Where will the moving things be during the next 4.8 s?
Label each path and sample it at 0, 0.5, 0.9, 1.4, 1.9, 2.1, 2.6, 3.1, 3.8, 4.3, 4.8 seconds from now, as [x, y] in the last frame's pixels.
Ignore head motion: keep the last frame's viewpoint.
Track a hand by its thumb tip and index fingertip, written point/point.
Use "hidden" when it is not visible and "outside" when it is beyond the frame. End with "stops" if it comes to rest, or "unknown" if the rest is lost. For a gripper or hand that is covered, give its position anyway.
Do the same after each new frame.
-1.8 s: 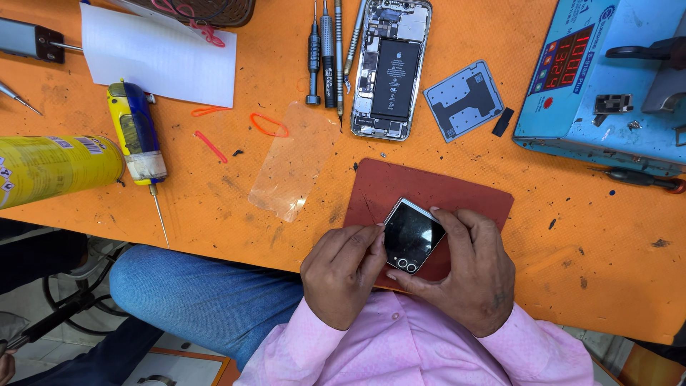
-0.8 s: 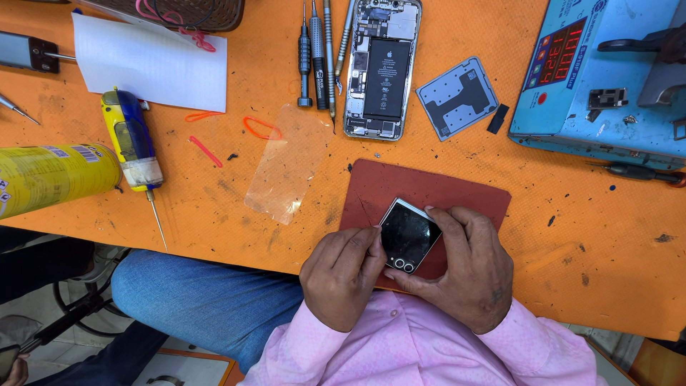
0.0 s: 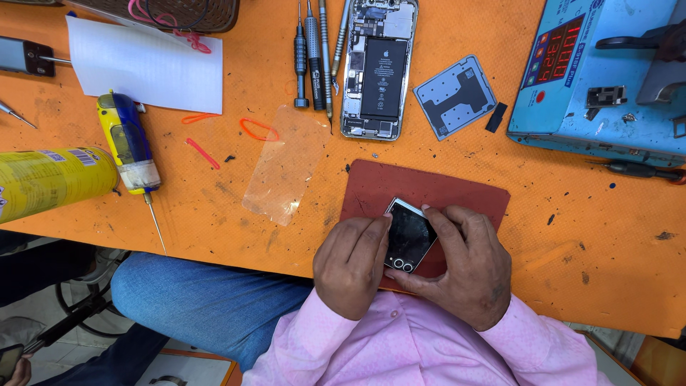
thin metal razor blade: hidden hidden hidden hidden [387, 208] [388, 207] hidden hidden hidden [341, 220] hidden
left hand: [383, 230]/[384, 216] [384, 218]/[383, 208] [384, 217]/[386, 207] [384, 217]/[384, 207] [381, 215]/[382, 202] [381, 214]/[382, 200] [387, 237]/[389, 215] [372, 234]/[375, 219] [383, 241]/[385, 223] [337, 232]/[330, 216] [364, 236]/[360, 226]
right hand: [394, 274]/[429, 208] [393, 272]/[429, 210] [392, 271]/[430, 208] [392, 272]/[431, 209] [393, 272]/[430, 208] [392, 273]/[430, 208] [394, 268]/[431, 209] [393, 269]/[430, 209] [391, 267]/[430, 207] [422, 264]/[374, 210] [385, 260]/[413, 210]

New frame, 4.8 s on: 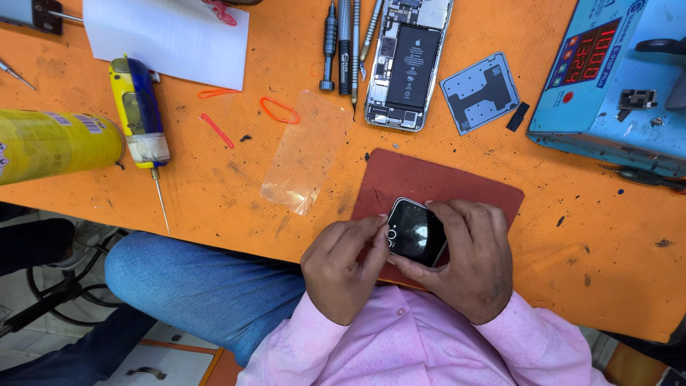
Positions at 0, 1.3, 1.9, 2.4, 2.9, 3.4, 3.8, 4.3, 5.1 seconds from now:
folded flip phone with black cover screen: [416, 233] [420, 234] [421, 234] [420, 234] [423, 233] [419, 233] [418, 234] [410, 236] [407, 245]
clear plastic sheet: [304, 152] [304, 152] [304, 152] [304, 152] [304, 152] [304, 152] [304, 152] [304, 152] [294, 204]
left hand: [381, 230]/[379, 218] [389, 234]/[385, 228] [389, 233]/[385, 227] [390, 232]/[383, 229] [391, 233]/[390, 219] [384, 223]/[384, 211] [384, 220]/[383, 208] [328, 207]/[304, 186] [326, 213]/[289, 124]
right hand: [398, 255]/[432, 206] [401, 258]/[433, 208] [401, 257]/[432, 208] [402, 256]/[433, 206] [400, 258]/[433, 208] [400, 259]/[433, 208] [400, 257]/[432, 207] [394, 262]/[425, 209] [390, 225]/[402, 175]

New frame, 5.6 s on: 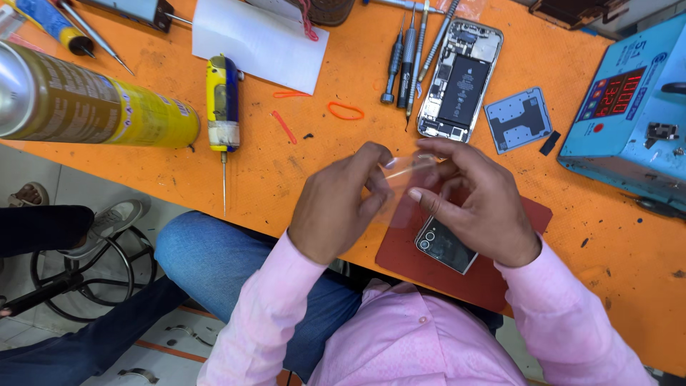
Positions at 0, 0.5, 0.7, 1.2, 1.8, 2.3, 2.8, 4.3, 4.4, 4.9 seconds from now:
clear plastic sheet: [400, 188] [384, 187] [357, 179] [359, 186] [361, 186] [371, 201] [379, 202] [356, 210] [359, 210] [365, 203]
left hand: [385, 191]/[385, 160] [395, 231]/[342, 175] [373, 225]/[331, 181] [386, 231]/[379, 217] [386, 230]/[382, 218] [391, 233]/[373, 201] [418, 260]/[355, 199] [414, 236]/[406, 213] [416, 238]/[406, 214] [419, 230]/[409, 205]
right hand: [419, 196]/[426, 151] [453, 203]/[463, 178] [442, 241]/[455, 218] [415, 254]/[432, 214] [420, 236]/[449, 212] [470, 212]/[485, 192] [440, 257]/[445, 240] [434, 263]/[468, 217] stops

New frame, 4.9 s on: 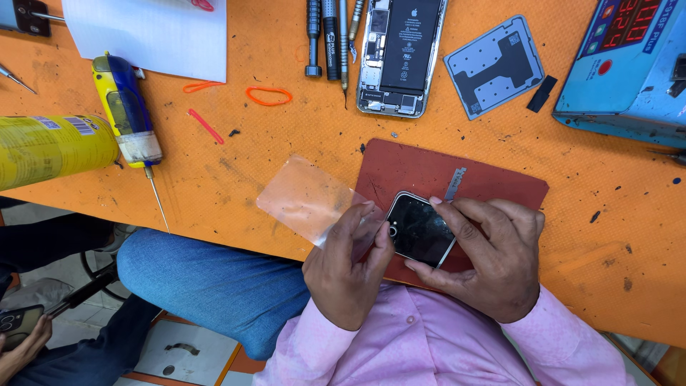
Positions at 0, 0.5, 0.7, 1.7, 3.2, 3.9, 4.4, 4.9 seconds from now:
folded flip phone with black cover screen: [421, 229] [425, 231] [425, 232] [421, 231] [415, 287] stops
clear plastic sheet: [318, 206] [326, 185] [329, 178] [326, 198] [402, 176] [369, 178] [343, 179] [331, 166]
yellow spray can: [50, 150] [50, 150] [50, 150] [50, 150] [50, 150] [173, 114] hidden outside
left hand: [386, 228]/[365, 204] [394, 212]/[375, 188] [396, 210]/[378, 183] [388, 229]/[369, 200] [443, 227]/[375, 162] [508, 292]/[506, 263] [384, 225]/[335, 176] [371, 214]/[341, 175]
right hand: [412, 263]/[438, 204] [413, 264]/[439, 208] [413, 264]/[438, 206] [413, 262]/[437, 205] [433, 303]/[506, 229] [149, 157]/[103, 37] unknown

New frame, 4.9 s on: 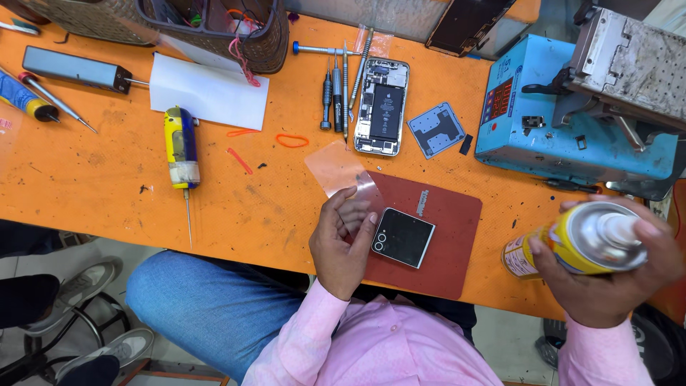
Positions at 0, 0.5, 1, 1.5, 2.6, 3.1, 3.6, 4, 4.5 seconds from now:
folded flip phone with black cover screen: [403, 238] [403, 238] [403, 238] [403, 238] [420, 235] [418, 235] [417, 234] [413, 233] [410, 233]
clear plastic sheet: [345, 182] [347, 176] [349, 181] [346, 190] [366, 189] [363, 185] [363, 193] [356, 204] [351, 209]
yellow spray can: [573, 244] [439, 225] [424, 220] [571, 238] [544, 236] stops
left hand: [371, 217]/[352, 188] [367, 220]/[356, 194] [369, 222]/[354, 194] [381, 225]/[363, 196] [385, 227]/[373, 190] [386, 229]/[368, 195] [379, 242]/[363, 201] [374, 253]/[347, 208] [364, 255]/[350, 232]
right hand: [536, 245]/[626, 231] [409, 253]/[381, 210] [417, 250]/[390, 205] [581, 246]/[603, 222] [391, 270]/[417, 225] stops

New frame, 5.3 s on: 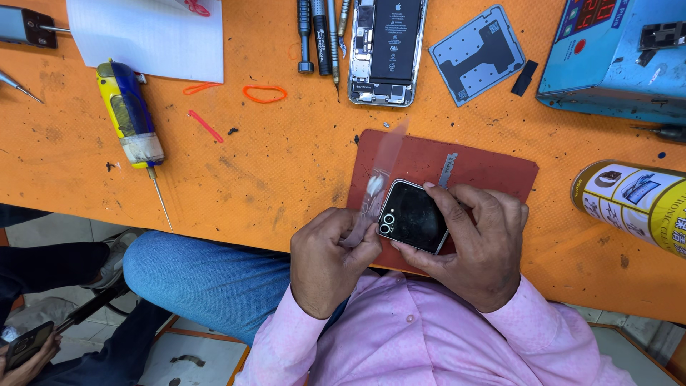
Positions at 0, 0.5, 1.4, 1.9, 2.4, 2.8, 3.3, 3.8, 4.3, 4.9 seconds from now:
folded flip phone with black cover screen: [415, 218] [415, 218] [417, 217] [415, 221] [403, 229] [403, 232] [403, 233] [401, 232] [399, 233] [395, 242]
clear plastic sheet: [378, 180] [376, 172] [408, 136] [403, 135] [385, 152] [418, 171] [372, 160] [342, 165] [342, 184] [333, 195]
left hand: [374, 229]/[360, 230] [381, 221]/[369, 220] [393, 191]/[386, 186] [387, 193]/[383, 186] [368, 212]/[363, 205] [370, 210]/[366, 203] [365, 213]/[359, 213] [365, 223]/[361, 228] [361, 239]/[358, 243] [359, 254]/[358, 249]
right hand: [401, 241]/[430, 189] [400, 242]/[430, 191] [403, 246]/[431, 190] [411, 250]/[425, 190] [406, 269]/[401, 201] [408, 269]/[413, 207] [403, 265]/[417, 212] [400, 264]/[419, 214] [395, 259]/[424, 219] [439, 273]/[378, 216]

